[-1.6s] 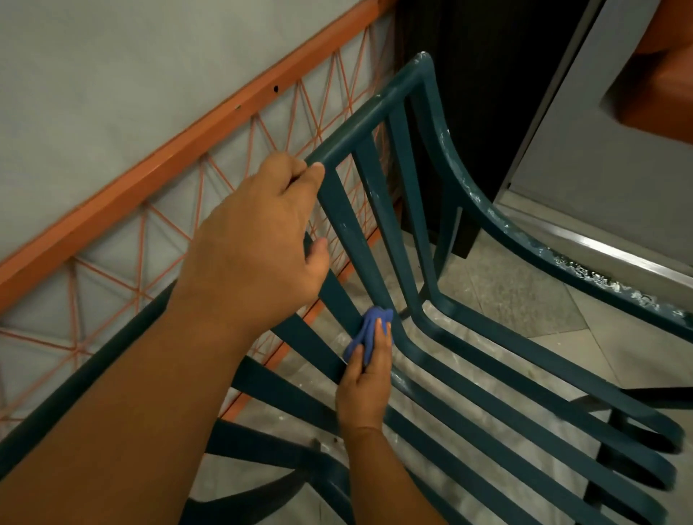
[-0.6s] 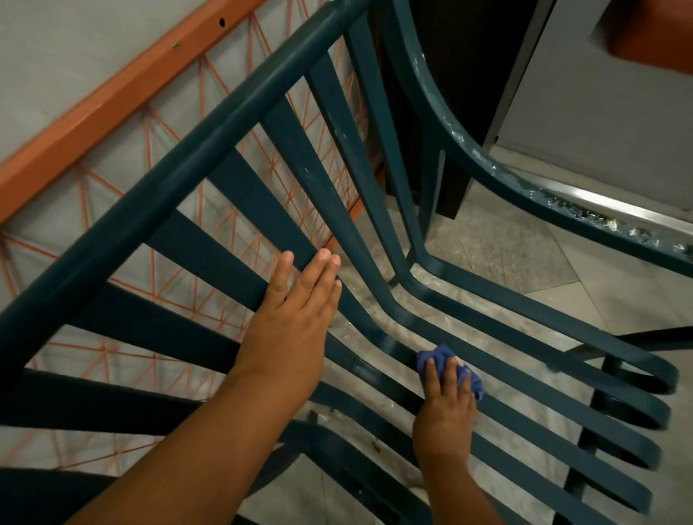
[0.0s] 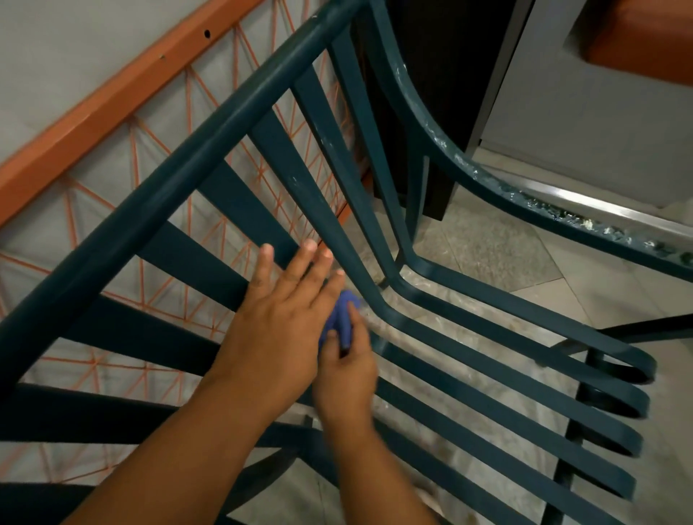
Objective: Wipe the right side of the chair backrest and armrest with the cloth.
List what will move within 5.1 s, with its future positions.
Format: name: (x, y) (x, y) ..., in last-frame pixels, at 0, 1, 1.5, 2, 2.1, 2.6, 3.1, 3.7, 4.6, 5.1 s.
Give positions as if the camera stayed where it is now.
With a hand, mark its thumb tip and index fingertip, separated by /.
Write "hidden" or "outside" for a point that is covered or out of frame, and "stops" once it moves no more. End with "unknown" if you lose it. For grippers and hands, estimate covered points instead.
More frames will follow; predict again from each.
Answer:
blue cloth: (342, 317) (414, 393) (333, 289) (303, 157) (324, 184) (337, 227) (371, 280) (429, 306) (336, 90) outside
left hand: (326, 314)/(337, 261) (277, 326)/(307, 271) (226, 200)/(222, 103) (230, 115)/(239, 55) (225, 109)/(239, 53) (281, 74)/(251, 79) (327, 237)/(326, 165) (330, 223)/(327, 145) (273, 58)/(281, 12) (223, 23)/outside
right hand: (329, 330)/(343, 294) (397, 424)/(407, 383) (340, 287)/(348, 266) (285, 195)/(313, 137) (306, 205)/(335, 160) (319, 257)/(346, 213) (359, 303)/(377, 269) (424, 317)/(435, 305) (312, 114)/(342, 67) (290, 16)/(278, 0)

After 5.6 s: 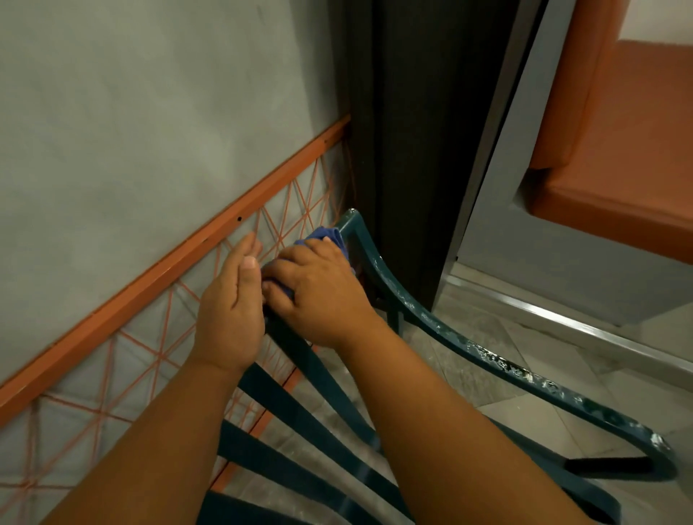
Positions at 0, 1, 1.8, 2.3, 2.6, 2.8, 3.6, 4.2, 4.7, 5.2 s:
blue cloth: (319, 245) (325, 222) (369, 247) (378, 268) (371, 256) (387, 276) (387, 272) (390, 279) (421, 317) (430, 320)
left hand: (252, 254)/(255, 229) (279, 283)/(293, 261) (281, 283)/(295, 263) (279, 282)/(293, 262) (329, 259)/(335, 226) (343, 254)/(365, 214) (347, 248)/(365, 213) stops
right hand: (268, 282)/(269, 277) (323, 197)/(329, 217) (354, 263)/(372, 230) (372, 284)/(382, 253) (369, 273)/(378, 236) (389, 280)/(402, 259) (393, 253)/(390, 269) (387, 281)/(394, 259) (418, 325)/(426, 300) (436, 337)/(433, 303)

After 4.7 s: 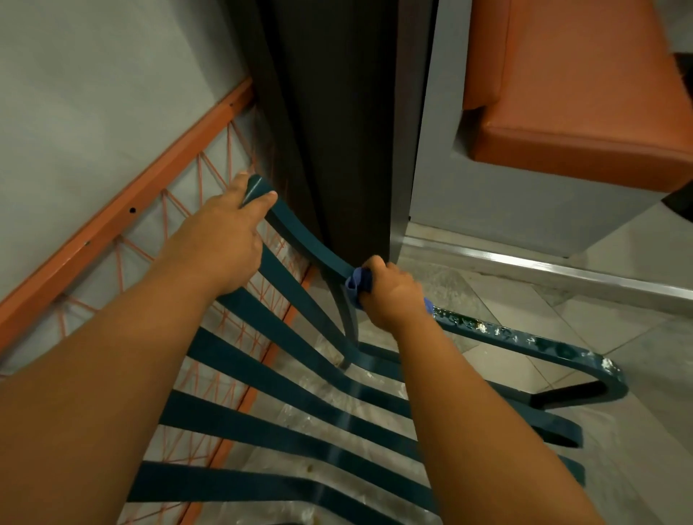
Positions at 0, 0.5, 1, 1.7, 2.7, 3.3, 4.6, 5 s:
blue cloth: (365, 287) (373, 288) (402, 298) (408, 303) (436, 315) (479, 321) (531, 341) (482, 329)
left hand: (254, 223)/(271, 181) (253, 222)/(272, 183) (332, 293)/(354, 242) (324, 310)/(352, 258) (341, 311)/(363, 259) (379, 351)/(411, 294) (372, 350)/(414, 294) (374, 350)/(416, 296)
right hand: (362, 296)/(367, 267) (383, 304)/(374, 269) (392, 310)/(394, 278) (408, 283)/(417, 298) (443, 312)/(440, 302) (447, 327)/(442, 301) (531, 331)/(531, 326) (472, 333)/(471, 309)

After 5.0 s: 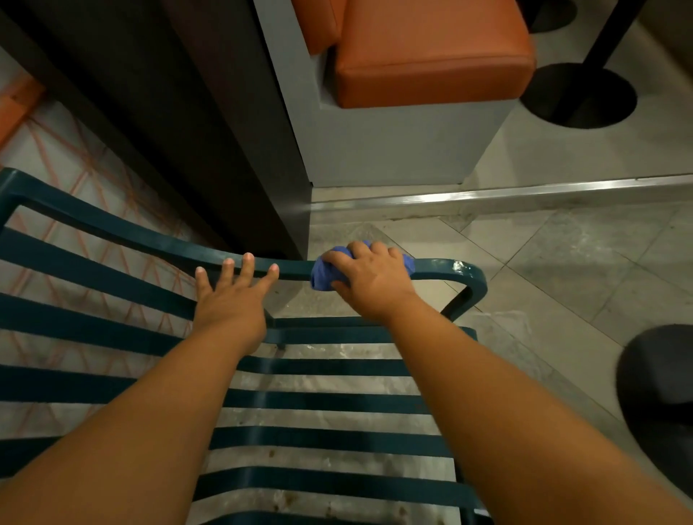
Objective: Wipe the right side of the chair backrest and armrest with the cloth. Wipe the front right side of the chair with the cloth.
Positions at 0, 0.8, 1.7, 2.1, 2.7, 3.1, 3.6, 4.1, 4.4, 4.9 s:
blue cloth: (344, 268) (393, 268) (506, 295) (450, 265) (479, 279) (458, 269) (461, 267) (487, 289) (465, 315) (486, 289)
left hand: (245, 322)/(275, 255) (326, 315)/(344, 255) (369, 313)/(393, 251) (387, 289)/(399, 251) (396, 306)/(409, 253) (405, 297)/(409, 253) (419, 280)/(412, 277) (457, 263)/(430, 281) (456, 263)/(434, 286) (453, 265)/(421, 275)
right hand: (333, 275)/(332, 252) (389, 273)/(383, 253) (511, 295)/(522, 274) (433, 270)/(428, 249) (495, 265)/(473, 262) (456, 241)/(448, 260) (445, 281)/(448, 256) (498, 279)/(480, 276) (459, 311)/(457, 308) (497, 261)/(484, 267)

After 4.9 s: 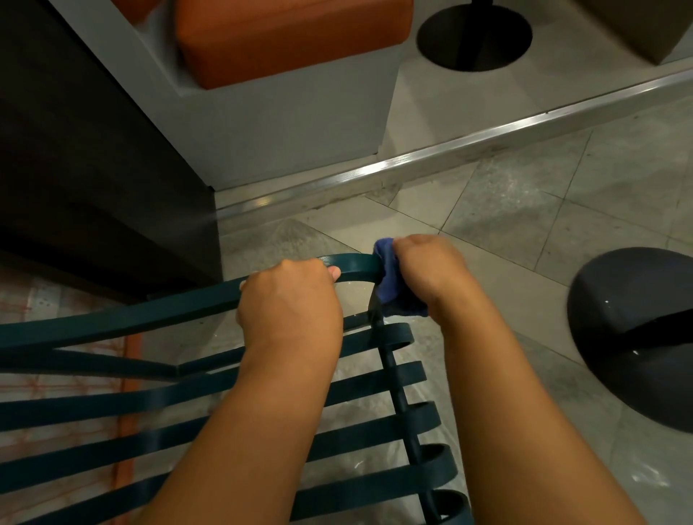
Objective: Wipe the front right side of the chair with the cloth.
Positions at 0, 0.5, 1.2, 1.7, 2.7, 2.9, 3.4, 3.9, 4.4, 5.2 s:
blue cloth: (394, 279) (403, 312) (392, 323) (381, 337) (301, 262) (244, 278) (114, 312) outside outside hidden
left hand: (333, 263)/(301, 284) (333, 263)/(296, 299) (332, 262)/(297, 293) (327, 264)/(294, 302) (209, 388)/(173, 314) (110, 406)/(49, 331) outside unknown
right hand: (397, 241)/(387, 251) (414, 282)/(401, 285) (387, 327)/(394, 314) (362, 367)/(350, 326) (244, 292)/(235, 259) (200, 314)/(177, 260) (82, 347)/(42, 287) outside outside unknown

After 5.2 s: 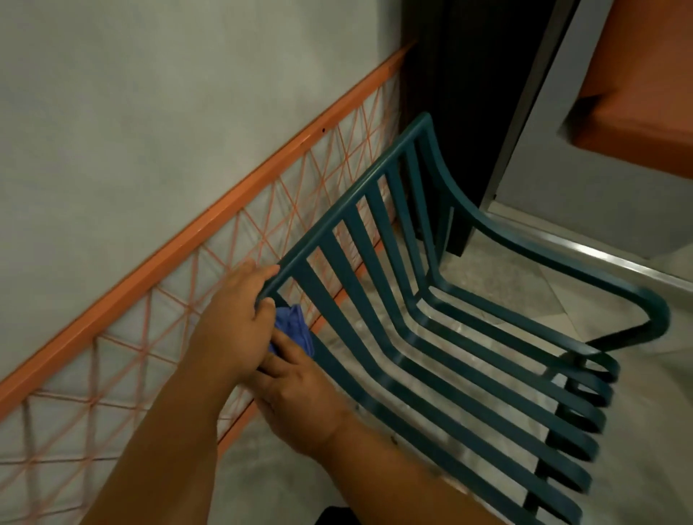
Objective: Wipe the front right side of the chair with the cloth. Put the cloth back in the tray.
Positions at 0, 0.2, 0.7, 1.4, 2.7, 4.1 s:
blue cloth: (290, 330) (289, 340) (369, 424) outside outside hidden
left hand: (265, 295)/(277, 260) (254, 309)/(262, 275) (318, 415)/(342, 373) (445, 520)/(453, 480) outside unknown
right hand: (255, 382)/(229, 359) (262, 383)/(232, 366) (361, 466)/(333, 438) outside outside unknown

